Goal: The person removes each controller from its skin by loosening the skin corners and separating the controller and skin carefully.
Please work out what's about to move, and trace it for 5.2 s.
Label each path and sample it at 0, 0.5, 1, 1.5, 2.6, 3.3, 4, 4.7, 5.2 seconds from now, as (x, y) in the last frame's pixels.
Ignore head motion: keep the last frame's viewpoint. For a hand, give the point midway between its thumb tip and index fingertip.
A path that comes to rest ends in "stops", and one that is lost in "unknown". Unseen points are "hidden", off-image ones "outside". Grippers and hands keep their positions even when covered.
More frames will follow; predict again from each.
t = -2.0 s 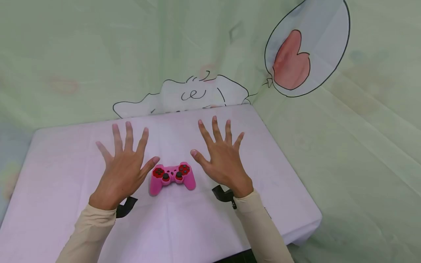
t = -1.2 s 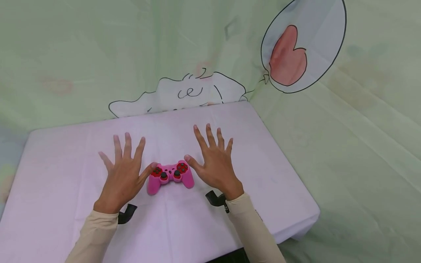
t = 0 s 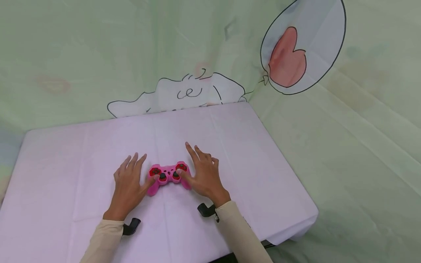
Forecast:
left hand: (162, 166) (163, 171) (165, 175) (164, 174) (165, 173) (164, 171) (163, 169) stops
right hand: (192, 157) (187, 163) (186, 169) (189, 170) (192, 169) (192, 167) stops

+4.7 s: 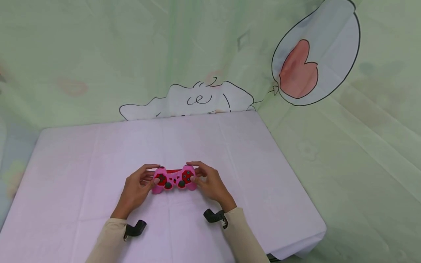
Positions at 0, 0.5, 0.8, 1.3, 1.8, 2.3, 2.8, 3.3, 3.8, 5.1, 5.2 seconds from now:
left hand: (170, 173) (170, 172) (171, 171) (171, 169) (172, 170) (170, 174) (170, 177) (171, 181) (179, 183) stops
right hand: (198, 171) (198, 171) (198, 171) (196, 166) (196, 171) (196, 173) (195, 177) (194, 180) (193, 183) (189, 183) (189, 183)

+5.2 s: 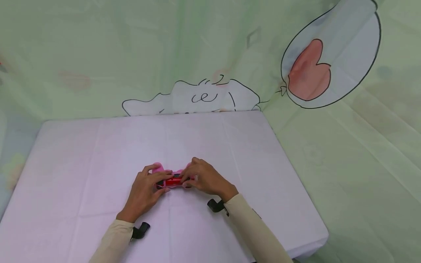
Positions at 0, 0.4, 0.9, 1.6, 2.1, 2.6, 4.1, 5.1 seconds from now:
right hand: (192, 184) (192, 183) (195, 182) (199, 182) (200, 183) (200, 181) (203, 181) (195, 179)

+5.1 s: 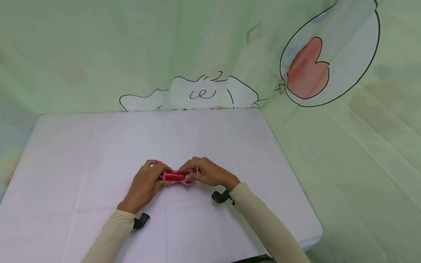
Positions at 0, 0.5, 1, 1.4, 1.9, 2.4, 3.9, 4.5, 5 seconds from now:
left hand: (180, 177) (179, 177) (179, 178) (179, 179) (178, 178) (178, 179) (179, 175) (172, 181) (173, 183)
right hand: (192, 176) (194, 176) (198, 177) (200, 177) (197, 182) (204, 189) (194, 181) (192, 182) (192, 184)

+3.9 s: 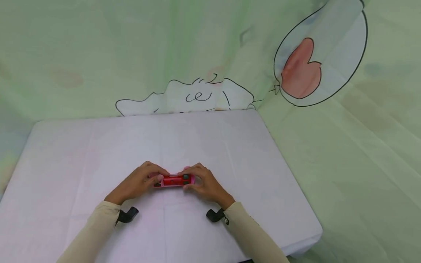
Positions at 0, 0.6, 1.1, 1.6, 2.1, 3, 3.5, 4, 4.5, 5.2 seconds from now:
left hand: (176, 177) (169, 183) (169, 185) (166, 184) (162, 187) (167, 188) (159, 192) (161, 185) (165, 180) (163, 169)
right hand: (191, 182) (189, 184) (189, 185) (188, 184) (188, 184) (187, 184) (187, 185) (187, 184) (191, 177) (192, 166)

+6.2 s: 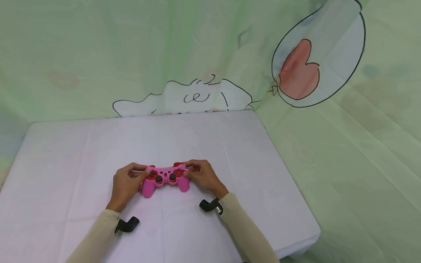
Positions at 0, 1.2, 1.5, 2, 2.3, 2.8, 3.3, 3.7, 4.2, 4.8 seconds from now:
left hand: (160, 169) (158, 176) (157, 179) (157, 179) (157, 178) (157, 180) (163, 179) (166, 179) (168, 178) (171, 181)
right hand: (193, 170) (193, 172) (193, 172) (194, 172) (194, 175) (195, 178) (188, 177) (184, 178) (180, 177) (179, 174)

